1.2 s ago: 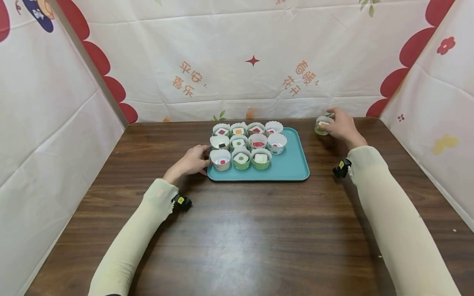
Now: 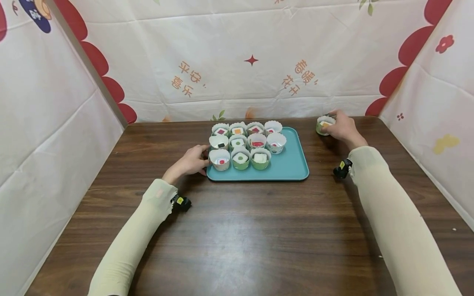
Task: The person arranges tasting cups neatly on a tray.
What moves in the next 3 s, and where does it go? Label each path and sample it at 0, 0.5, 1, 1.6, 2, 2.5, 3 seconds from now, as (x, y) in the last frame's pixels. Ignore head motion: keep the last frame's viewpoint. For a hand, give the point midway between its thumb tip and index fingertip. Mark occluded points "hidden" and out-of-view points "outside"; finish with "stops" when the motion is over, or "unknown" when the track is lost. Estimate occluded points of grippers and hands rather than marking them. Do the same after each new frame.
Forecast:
green paper cup with orange-topped sushi: (325, 125) (325, 122) (320, 123) (310, 129) (304, 135) (295, 144) (289, 148)
right hand: (334, 121) (333, 118) (328, 119) (317, 128) (310, 134) (300, 143) (294, 147)

